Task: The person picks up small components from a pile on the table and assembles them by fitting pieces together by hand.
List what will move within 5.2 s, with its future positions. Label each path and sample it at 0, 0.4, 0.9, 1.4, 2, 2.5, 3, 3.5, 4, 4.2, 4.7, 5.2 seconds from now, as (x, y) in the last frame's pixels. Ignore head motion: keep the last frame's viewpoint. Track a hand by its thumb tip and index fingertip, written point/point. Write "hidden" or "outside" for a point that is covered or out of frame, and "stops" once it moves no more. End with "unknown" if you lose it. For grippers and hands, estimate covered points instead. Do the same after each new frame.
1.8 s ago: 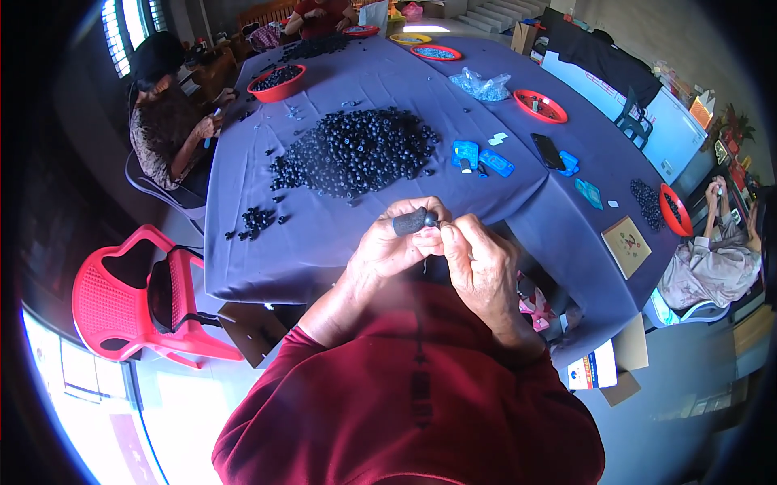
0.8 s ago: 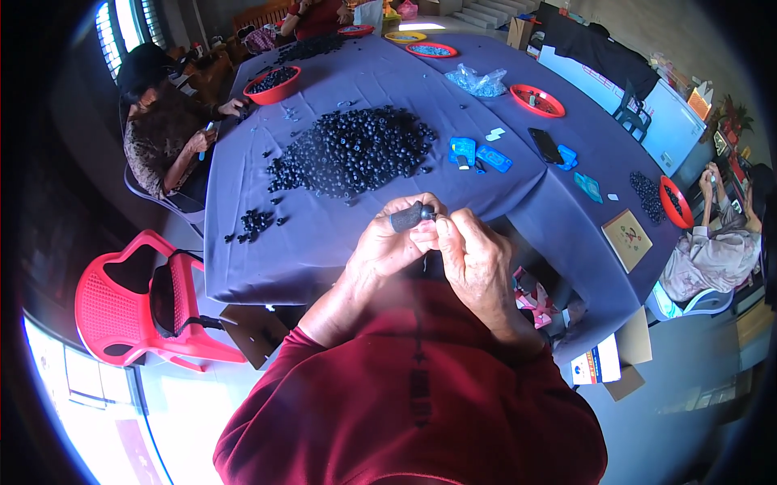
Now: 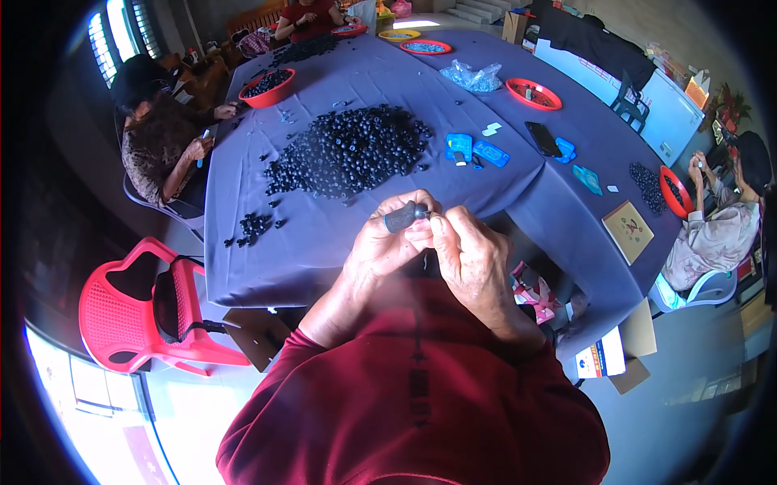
small black round component: hidden hidden hidden hidden hidden hidden hidden (382, 195) (412, 218) stops
small metal-tipped trimming tool: (432, 216) (433, 215) (429, 218) (439, 214) (417, 224) (415, 222) (418, 221) (423, 219) stops
left hand: (406, 208)/(425, 217) (402, 211)/(427, 211) (404, 201)/(423, 215) (360, 212)/(362, 204) (263, 225)/(259, 218) (273, 203)/(273, 196) (294, 182)/(295, 177) (362, 199)/(388, 193) (398, 219)/(421, 218) (396, 220)/(421, 219) (398, 219)/(425, 218) (403, 219)/(422, 221)
right hand: (436, 221)/(449, 232) (436, 222)/(449, 229) (438, 222)/(449, 231) (441, 218)/(450, 226) (420, 227)/(435, 234) (422, 224)/(432, 230) (421, 223)/(435, 230) (431, 220)/(436, 226) (435, 222)/(443, 232) stops

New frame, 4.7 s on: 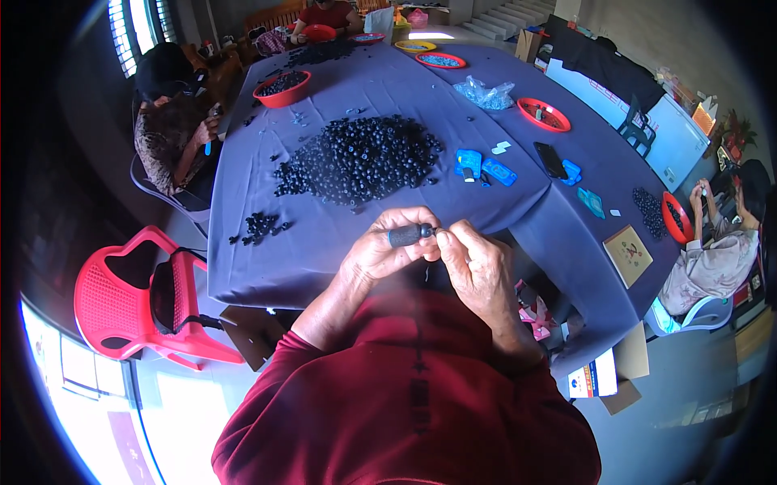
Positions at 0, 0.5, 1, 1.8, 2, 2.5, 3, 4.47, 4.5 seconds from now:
small black round component: (426, 230) (424, 233) (421, 233) (412, 238) (413, 236) (423, 241) (425, 243) (417, 234) (418, 235)
small metal-tipped trimming tool: (438, 232) (436, 234) (429, 241) (436, 237) (431, 241) (446, 242) (446, 246) (425, 246) (425, 246)
left hand: (409, 230)/(434, 231) (414, 231)/(431, 234) (409, 230)/(428, 236) (403, 236)/(422, 241) (405, 235)/(423, 239) (414, 243)/(428, 240) (416, 239)/(433, 240) (409, 229)/(427, 238) (408, 230)/(427, 238)
right hand: (443, 235)/(450, 246) (440, 237)/(447, 247) (435, 245)/(441, 250) (443, 242)/(447, 248) (437, 245)/(446, 255) (429, 245)/(442, 244) (436, 246)/(445, 247) (429, 251)/(438, 255) (430, 251)/(439, 255)

